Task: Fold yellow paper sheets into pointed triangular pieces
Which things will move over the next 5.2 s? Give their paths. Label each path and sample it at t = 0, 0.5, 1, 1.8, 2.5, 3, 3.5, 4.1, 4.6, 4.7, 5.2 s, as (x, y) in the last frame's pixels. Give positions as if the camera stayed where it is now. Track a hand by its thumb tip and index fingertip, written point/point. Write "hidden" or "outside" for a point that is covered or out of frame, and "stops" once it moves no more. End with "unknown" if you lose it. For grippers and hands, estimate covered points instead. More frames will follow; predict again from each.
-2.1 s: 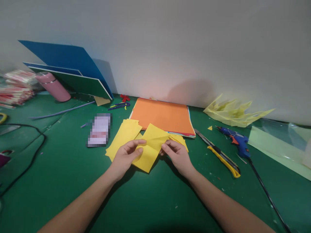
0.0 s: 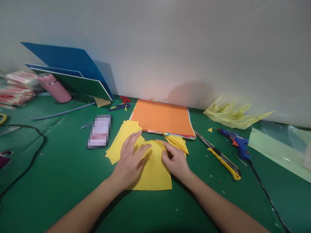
left hand: (143, 155)/(151, 148) (152, 167)/(154, 162) (150, 168)/(150, 154) (150, 168)/(152, 151) (150, 169)/(153, 155) (150, 169)/(153, 150) (150, 169)/(153, 151) (150, 169)/(153, 152) (149, 170)/(153, 152) (149, 170)/(153, 152) (148, 171)/(152, 157)
right hand: (162, 152)/(156, 143) (163, 147)/(156, 141) (156, 157)/(150, 159) (154, 164)/(149, 163) (157, 167)/(150, 164) (159, 167)/(150, 165) (160, 168)/(150, 167) (159, 169)/(150, 164) stops

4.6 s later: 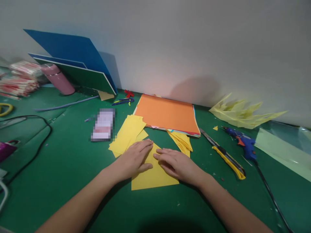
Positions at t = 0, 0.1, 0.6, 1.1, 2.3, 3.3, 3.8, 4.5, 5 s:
left hand: (151, 165)/(155, 147) (151, 165)/(155, 147) (150, 166)/(154, 152) (150, 161)/(153, 154) (150, 154)/(152, 140) (149, 153)/(146, 138) (141, 144)/(141, 133) (149, 154)/(150, 158) (155, 158)/(152, 162)
right hand: (160, 163)/(153, 160) (160, 163)/(153, 160) (159, 163)/(153, 160) (159, 162)/(153, 162) (157, 153)/(152, 153) (160, 156)/(158, 154) (157, 159)/(150, 153) stops

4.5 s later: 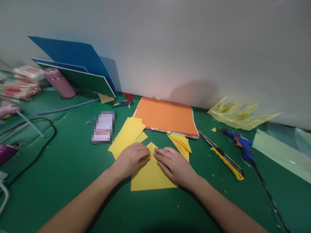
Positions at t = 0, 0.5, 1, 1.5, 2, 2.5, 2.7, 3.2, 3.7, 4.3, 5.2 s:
left hand: (149, 156)/(150, 160) (155, 160)/(152, 163) (153, 161)/(153, 163) (152, 160)/(151, 163) (152, 161)/(151, 164) (151, 163)/(151, 163) (151, 163)/(151, 164) (142, 158)/(140, 164) (140, 158)/(146, 155) (145, 153)/(151, 152) (139, 154)/(149, 147)

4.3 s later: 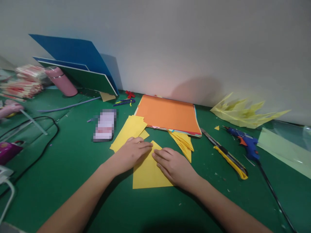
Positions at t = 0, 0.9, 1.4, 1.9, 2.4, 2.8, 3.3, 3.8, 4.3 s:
creased yellow paper sheet: (155, 166) (155, 165) (154, 166) (154, 170) (154, 171) (158, 170) (152, 159) (151, 164) (153, 162)
left hand: (146, 151)/(152, 150) (140, 152)/(151, 145) (140, 152)/(150, 145) (135, 159)/(137, 168) (138, 155)/(140, 164) (145, 158)/(146, 161) (153, 162)/(145, 166) (151, 174)/(155, 170) (153, 169)/(160, 166)
right hand: (157, 163)/(151, 155) (157, 163)/(151, 155) (157, 163)/(150, 156) (156, 165)/(149, 158) (157, 162)/(149, 158) (158, 160)/(151, 158) (157, 171)/(148, 168) (161, 162)/(159, 153) (169, 149)/(162, 139)

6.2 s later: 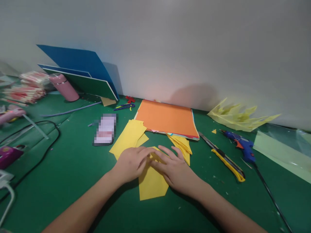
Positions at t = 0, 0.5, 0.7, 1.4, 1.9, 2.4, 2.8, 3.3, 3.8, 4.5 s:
creased yellow paper sheet: (151, 172) (153, 183) (157, 183) (153, 167) stops
left hand: (145, 156)/(154, 152) (152, 167)/(153, 157) (147, 158)/(151, 153) (148, 157)/(152, 157) (156, 162)/(157, 156) (156, 166)/(159, 154) stops
right hand: (161, 166)/(150, 162) (156, 169)/(161, 153) (154, 184)/(156, 155) (167, 153)/(163, 145) (168, 148)/(163, 142) (167, 150)/(161, 150) (165, 151)/(160, 152) (165, 153)/(160, 152) stops

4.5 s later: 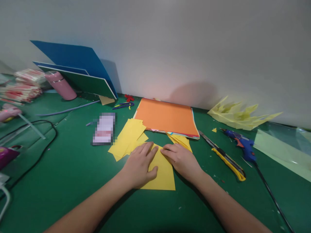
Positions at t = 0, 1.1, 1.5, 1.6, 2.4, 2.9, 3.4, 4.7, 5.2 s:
creased yellow paper sheet: (155, 168) (155, 168) (155, 168) (155, 168) (154, 168) (153, 172) (151, 172) (156, 175) (156, 175)
left hand: (155, 166)/(157, 149) (154, 166)/(161, 152) (154, 166)/(162, 153) (154, 166)/(162, 153) (156, 166)/(159, 152) (157, 171)/(159, 156) (144, 148)/(143, 136) (144, 150)/(148, 154) (145, 150)/(148, 153)
right hand: (166, 153)/(159, 152) (172, 151)/(163, 150) (170, 151)/(162, 149) (175, 151)/(168, 154) (163, 156)/(156, 148) (160, 163)/(160, 166) (160, 160)/(154, 155) (170, 163)/(161, 167) (170, 164)/(160, 166)

